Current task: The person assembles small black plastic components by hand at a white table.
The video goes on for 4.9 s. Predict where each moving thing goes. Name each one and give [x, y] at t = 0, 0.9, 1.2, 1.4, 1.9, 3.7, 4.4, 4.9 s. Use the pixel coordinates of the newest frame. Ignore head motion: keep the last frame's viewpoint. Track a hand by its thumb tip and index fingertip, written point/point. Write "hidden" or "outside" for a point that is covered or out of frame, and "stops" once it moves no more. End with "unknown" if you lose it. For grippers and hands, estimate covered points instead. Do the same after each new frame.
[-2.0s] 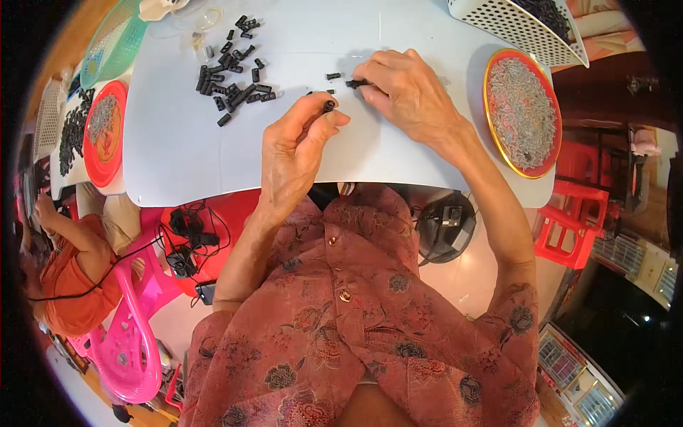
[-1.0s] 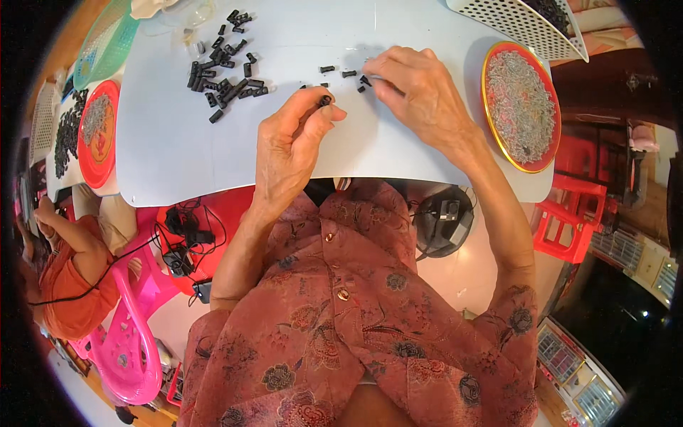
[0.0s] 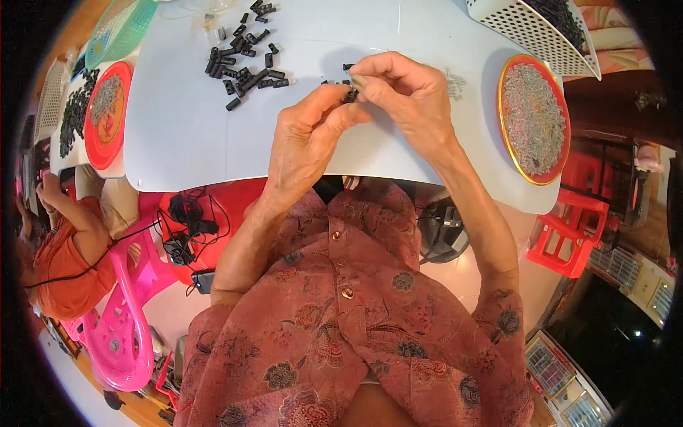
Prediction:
black plastic plunger piece: [354, 91] hidden hidden hidden [360, 88] [355, 95] [360, 102] [367, 104]
left hand: [356, 105]/[359, 97] [349, 108]/[352, 101] [351, 108]/[352, 103] [350, 107]/[352, 102] [349, 102]/[367, 110] [345, 108]/[353, 91] [344, 113]/[352, 91] [348, 115]/[356, 96]
right hand: [362, 81]/[352, 74] [362, 93]/[360, 85] [370, 104]/[360, 83] [372, 109]/[358, 77] [360, 113]/[351, 79] [368, 103]/[364, 84] [368, 109]/[365, 96] [379, 102]/[376, 96]

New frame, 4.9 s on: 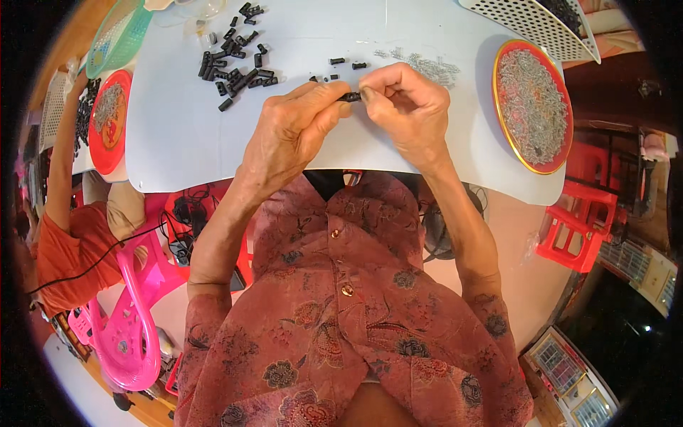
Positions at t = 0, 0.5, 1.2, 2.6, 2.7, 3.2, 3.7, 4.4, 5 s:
black plastic socket piece: [346, 97] [344, 101] [340, 95] [333, 112] [332, 113] [335, 107] [338, 111] [347, 108] [350, 109]
black plastic plunger piece: [355, 96] [352, 99] [347, 95] hidden hidden [341, 107] [345, 110] [353, 108] hidden
left hand: [337, 109]/[344, 90] [339, 113]/[343, 94] [339, 106]/[348, 94] [331, 123]/[333, 111] [332, 123]/[332, 113] [330, 123]/[324, 114] [334, 123]/[329, 114] [339, 121]/[337, 108] [336, 103]/[342, 125]
right hand: [367, 94]/[364, 88] [360, 99]/[355, 94] [355, 103]/[349, 87] [339, 111]/[354, 113] [340, 112]/[355, 116] [345, 113]/[358, 118] [352, 110]/[349, 103] [356, 107]/[359, 107] [361, 84]/[361, 102]

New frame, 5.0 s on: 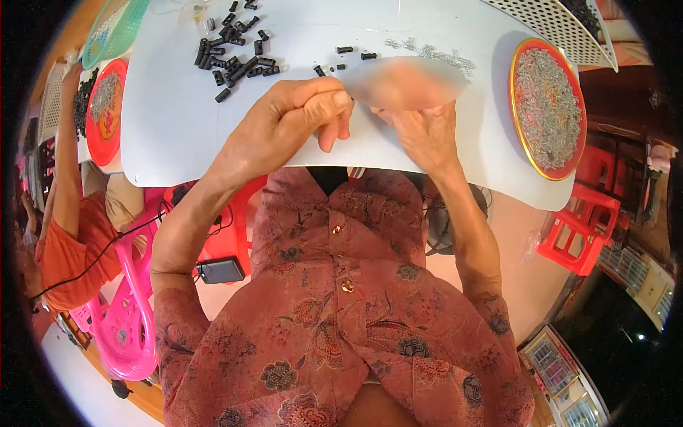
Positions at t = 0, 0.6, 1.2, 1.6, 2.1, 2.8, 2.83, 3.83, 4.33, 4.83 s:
black plastic socket piece: [358, 103] [362, 105] [367, 105] [371, 106] [364, 111] [354, 111] [355, 112] [349, 114] [350, 122] [324, 79]
black plastic plunger piece: hidden hidden hidden hidden hidden hidden hidden [358, 113] [342, 93] [325, 72]
left hand: [342, 96]/[348, 120] [354, 117]/[353, 109] [364, 111]/[355, 145] [366, 123]/[361, 114] [363, 125]/[346, 119] [353, 122]/[350, 116] [353, 123]/[350, 116] [347, 130]/[343, 118] [343, 131]/[334, 123] [319, 80]/[335, 107]
right hand: [371, 77]/[370, 95] [361, 87]/[386, 117] [366, 92]/[385, 128] [373, 83]/[399, 115] [366, 89]/[394, 123] [354, 99]/[390, 121] [354, 99]/[392, 121] [367, 96]/[375, 125] [358, 113]/[397, 127] [393, 76]/[394, 121]

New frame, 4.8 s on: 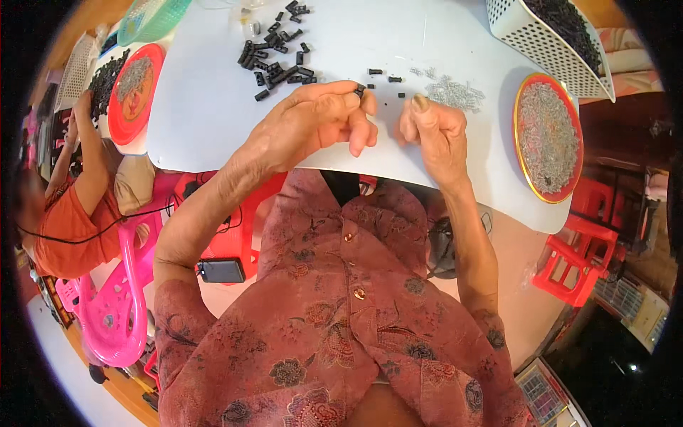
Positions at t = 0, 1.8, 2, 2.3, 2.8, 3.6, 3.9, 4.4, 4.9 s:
black plastic socket piece: [300, 58] [300, 58] [300, 58] [300, 58] [300, 58] [341, 78] [360, 102] [384, 99] [389, 101]
left hand: [355, 93]/[364, 119] outside outside [297, 21]/[328, 43] [342, 113]/[357, 124] [329, 96]/[335, 89] [352, 114]/[357, 90] [369, 102]/[383, 100] [377, 102]/[388, 105]
right hand: [417, 98]/[412, 138] [398, 113]/[406, 136] [397, 109]/[404, 135] [406, 101]/[407, 116] [370, 59]/[365, 55] [352, 87]/[347, 74] [372, 112]/[364, 98] [426, 79]/[426, 75] [422, 71]/[425, 70]

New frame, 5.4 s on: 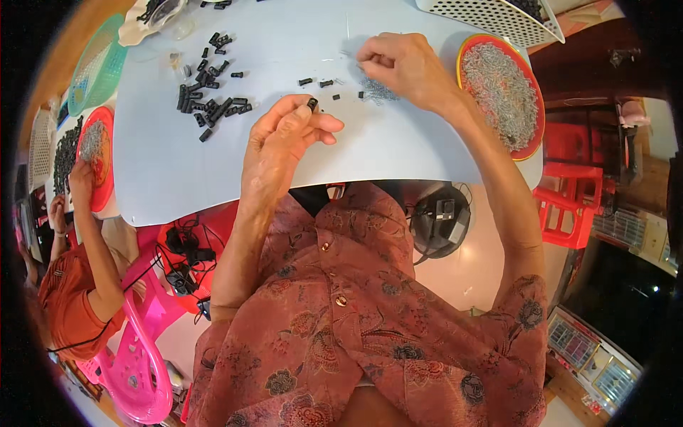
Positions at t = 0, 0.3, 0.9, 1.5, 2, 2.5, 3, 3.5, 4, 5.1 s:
black plastic socket piece: [312, 104] [316, 104] [309, 105] [310, 102] [312, 101] [313, 103] [313, 104] [311, 104] [309, 104] [298, 116]
left hand: [299, 109]/[318, 103] [305, 113]/[319, 102] [304, 113]/[320, 108] [303, 111]/[320, 104] [304, 112]/[320, 101] [303, 112]/[320, 108] [303, 115]/[320, 104] [304, 111]/[322, 104] [306, 109]/[323, 105] [306, 125]/[316, 116]
right hand: [369, 65]/[368, 62] [364, 67]/[371, 65] [363, 25]/[363, 21] [370, 33]/[369, 35] [372, 48]/[364, 44] [383, 50]/[372, 42] [374, 52]/[371, 43] [383, 49]/[387, 47] [336, 93]/[325, 90] [335, 85]/[326, 79]

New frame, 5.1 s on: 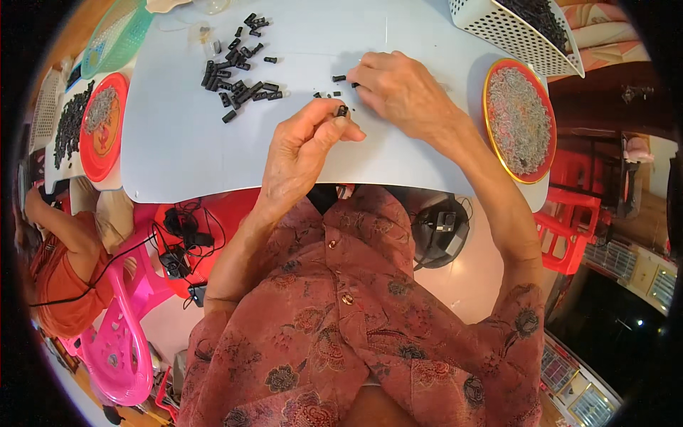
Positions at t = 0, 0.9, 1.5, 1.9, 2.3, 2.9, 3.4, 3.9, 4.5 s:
black plastic socket piece: [341, 111] [347, 110] [350, 112] [355, 116] [351, 109] [350, 104] [331, 120] hidden hidden
black plastic plunger piece: [355, 84] [351, 102] [352, 105] [358, 110] [356, 101] [352, 99] [331, 114] hidden hidden
left hand: [338, 121]/[347, 113] [339, 117]/[357, 125] [346, 120]/[355, 126] [353, 123]/[359, 124] [349, 119]/[358, 119] [337, 104]/[356, 123] [317, 106]/[341, 109] [329, 111]/[343, 126] [338, 124]/[350, 132]
right hand: [367, 86]/[360, 78] [360, 100]/[348, 95] [365, 103]/[353, 97] [370, 108]/[363, 103] [367, 123]/[358, 95] [347, 126]/[345, 92] [333, 128]/[343, 98] [463, 1]/outside [348, 76]/[355, 73]

